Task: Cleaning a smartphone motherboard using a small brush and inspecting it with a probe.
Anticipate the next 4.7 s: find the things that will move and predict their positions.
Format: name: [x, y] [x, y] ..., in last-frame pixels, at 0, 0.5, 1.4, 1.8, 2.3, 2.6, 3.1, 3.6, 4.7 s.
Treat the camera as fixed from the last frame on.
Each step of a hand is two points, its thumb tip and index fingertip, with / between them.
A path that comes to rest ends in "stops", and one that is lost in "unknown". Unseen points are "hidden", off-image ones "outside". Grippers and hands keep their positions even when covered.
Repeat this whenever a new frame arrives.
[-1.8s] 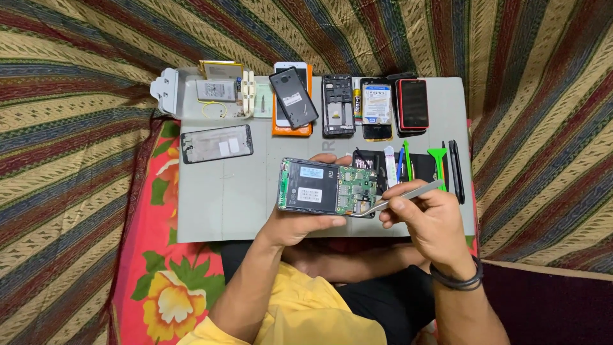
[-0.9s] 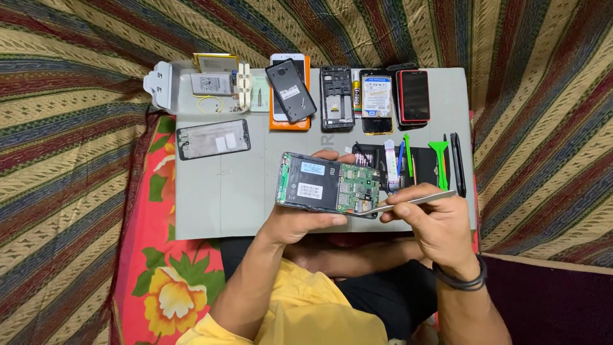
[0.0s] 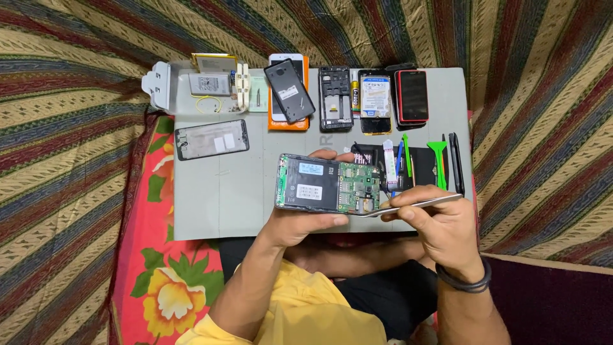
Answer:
opened smartphone with green motherboard: [328, 186] [326, 190] [327, 238] [324, 239] [325, 205] [328, 195] [334, 206] [337, 212] [334, 214]
silver curved tweezers: [412, 206] [452, 202] [410, 279] [406, 286] [426, 228] [413, 211] hidden hidden [410, 200]
left hand: [346, 222]/[333, 155] [347, 220]/[330, 155] [366, 255]/[325, 206] [363, 260]/[319, 209] [344, 245]/[327, 168] [342, 233]/[332, 163] [344, 241]/[346, 177] [350, 246]/[347, 184] [348, 248]/[343, 184]
right hand: [402, 210]/[398, 204] [454, 193]/[432, 201] [371, 240]/[378, 248] [368, 242]/[376, 249] [389, 228]/[388, 190] [371, 225]/[378, 180] [374, 234]/[383, 186] [372, 217]/[376, 189] [371, 220]/[375, 195]

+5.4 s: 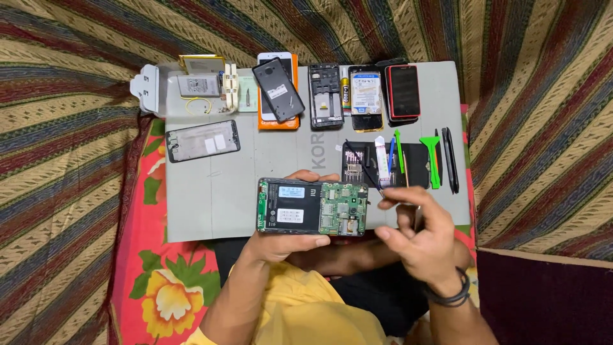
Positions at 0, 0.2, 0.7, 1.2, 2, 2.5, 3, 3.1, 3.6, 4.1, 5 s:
opened smartphone with green motherboard: [312, 207] [310, 208] [309, 209] [306, 204] [285, 186] [284, 189] [271, 194] [271, 196] [257, 198] [256, 194] [261, 189]
silver curved tweezers: [414, 218] [403, 238] [397, 238] [410, 213] [418, 160] [416, 167] stops
gold precision screwdriver: [406, 173] [406, 173] [406, 173] [406, 173] [406, 173] [407, 172] [412, 171] [406, 171] [350, 170] [339, 175] [311, 185]
left hand: [326, 243]/[313, 180] [319, 245]/[312, 178] [319, 244]/[311, 179] [318, 240]/[307, 174] [308, 212]/[283, 161] [306, 214]/[282, 163] [293, 219]/[268, 169] [293, 220]/[269, 171] [279, 220]/[255, 175] [278, 215]/[255, 174] [277, 210]/[261, 171]
right hand: [378, 226]/[386, 193] [370, 242]/[381, 215] [364, 239]/[370, 225] [390, 221]/[387, 198] [419, 164]/[426, 159] [404, 184]/[411, 185] [413, 184]/[415, 182] [408, 182]/[409, 179] [352, 187]/[351, 166] [336, 182]/[335, 173] [320, 193]/[315, 190]

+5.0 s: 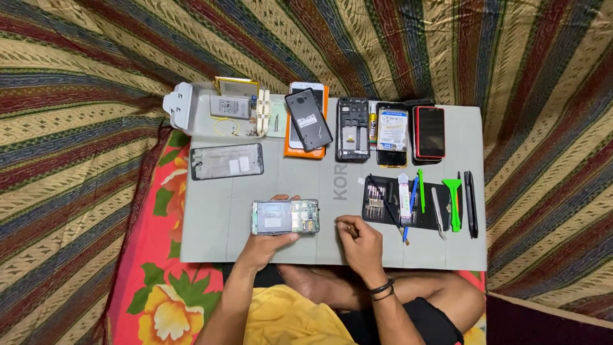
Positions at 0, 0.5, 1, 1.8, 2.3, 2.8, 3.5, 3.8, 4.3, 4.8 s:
opened smartphone with green motherboard: [285, 217] [283, 216] [282, 212] [280, 211] [280, 211] [282, 212] [290, 220] [299, 226] [287, 230] [302, 221]
gold precision screwdriver: [349, 228] [352, 194] [356, 163] [367, 170] [375, 163] [363, 174] [385, 230] [380, 247] [359, 240] [399, 236]
left hand: [299, 239]/[286, 198] [294, 239]/[285, 195] [290, 230]/[285, 189] [289, 233]/[283, 190] [289, 233]/[283, 190] [289, 234]/[283, 192] [298, 246]/[293, 200] [308, 253]/[302, 208] [295, 257]/[288, 210] [312, 253]/[304, 197]
right hand: [342, 226]/[338, 223] [351, 207]/[350, 206] [362, 163]/[363, 149] [367, 155]/[368, 145] [373, 144]/[375, 138] [358, 167]/[359, 155] [389, 244]/[382, 235] [368, 251]/[369, 231] [361, 237]/[350, 228] [403, 268]/[389, 209]

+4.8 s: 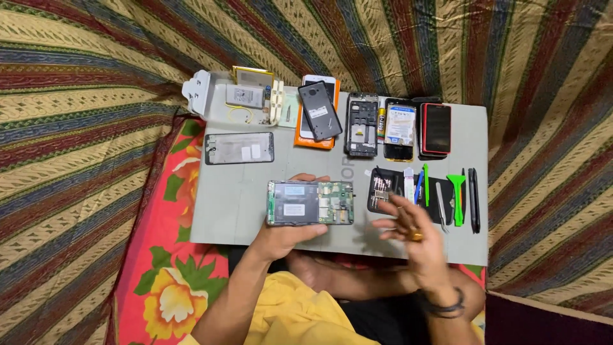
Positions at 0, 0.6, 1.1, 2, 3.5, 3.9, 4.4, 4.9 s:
opened smartphone with green motherboard: [310, 203] [334, 224] [333, 230] [331, 230] [330, 225] [327, 224] stops
gold precision screwdriver: [404, 221] [472, 250] [465, 255] [453, 255] [446, 243] [435, 240] [433, 239] [441, 244]
left hand: [319, 234]/[314, 180] [345, 264]/[339, 194] [354, 278]/[339, 202] [357, 273]/[336, 201] [357, 263]/[334, 198] [357, 261]/[331, 195] stops
right hand: [405, 254]/[394, 197] [459, 247]/[438, 230] [440, 248]/[438, 236] [414, 244]/[416, 234] [419, 237]/[415, 209] [418, 225]/[415, 204] [417, 229]/[410, 209] [414, 238]/[405, 215]

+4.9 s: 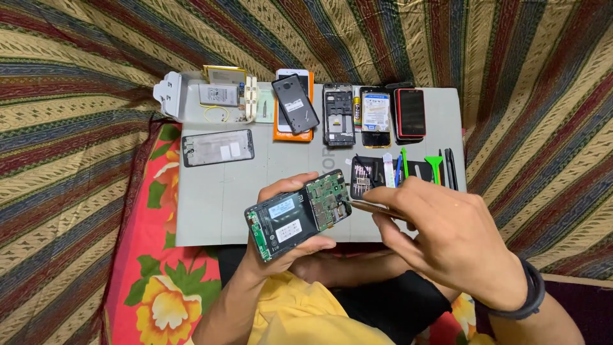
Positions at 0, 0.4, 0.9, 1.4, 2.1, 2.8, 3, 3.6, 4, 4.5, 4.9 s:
opened smartphone with green motherboard: [298, 215] [296, 215] [294, 211] [291, 205] [272, 195] [283, 196] [288, 195] [302, 196] [300, 197] [291, 218] [292, 225]
silver curved tweezers: [419, 173] [419, 173] [419, 173] [419, 173] [419, 173] [419, 173] [419, 173] [468, 188] [455, 188] hidden [417, 205]
gold precision screwdriver: [383, 210] [376, 207] [373, 206] [390, 185] [344, 186] [351, 181] [344, 187] stops
left hand: [332, 248]/[299, 188] [331, 246]/[297, 187] [327, 243]/[293, 184] [321, 236]/[286, 178] [300, 210]/[267, 173] [309, 212]/[278, 175] [314, 213]/[284, 174] [328, 215]/[299, 172] [326, 218]/[297, 172] [326, 241]/[285, 187] [333, 248]/[281, 199]
right hand: [381, 218]/[370, 196] [385, 209]/[371, 191] [384, 220]/[370, 205] [400, 197]/[398, 182] [342, 187]/[344, 188] [345, 190]/[352, 186] [400, 191]/[406, 188] [446, 200]/[450, 188] [401, 196]/[400, 185] [371, 228]/[369, 211] [355, 228]/[359, 215]

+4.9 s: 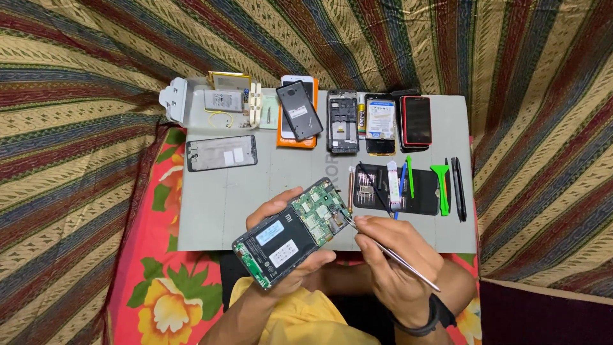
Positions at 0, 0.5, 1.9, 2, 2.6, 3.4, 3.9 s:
opened smartphone with green motherboard: [292, 233] [292, 234] [249, 211] [250, 210] [251, 207] [311, 196] [336, 200]
silver curved tweezers: [395, 256] [393, 251] [308, 125] [304, 123] [299, 122] hidden hidden
left hand: [334, 257]/[282, 206] [332, 259]/[281, 207] [276, 224]/[241, 189] [276, 222]/[241, 187] [277, 220]/[243, 184] [335, 227]/[305, 169] [356, 240]/[333, 171]
right hand: [356, 238]/[361, 225] [355, 236]/[358, 220] [307, 129]/[307, 127] [304, 129]/[304, 127] [303, 129]/[304, 122] [328, 227]/[337, 224] [342, 235]/[351, 217]

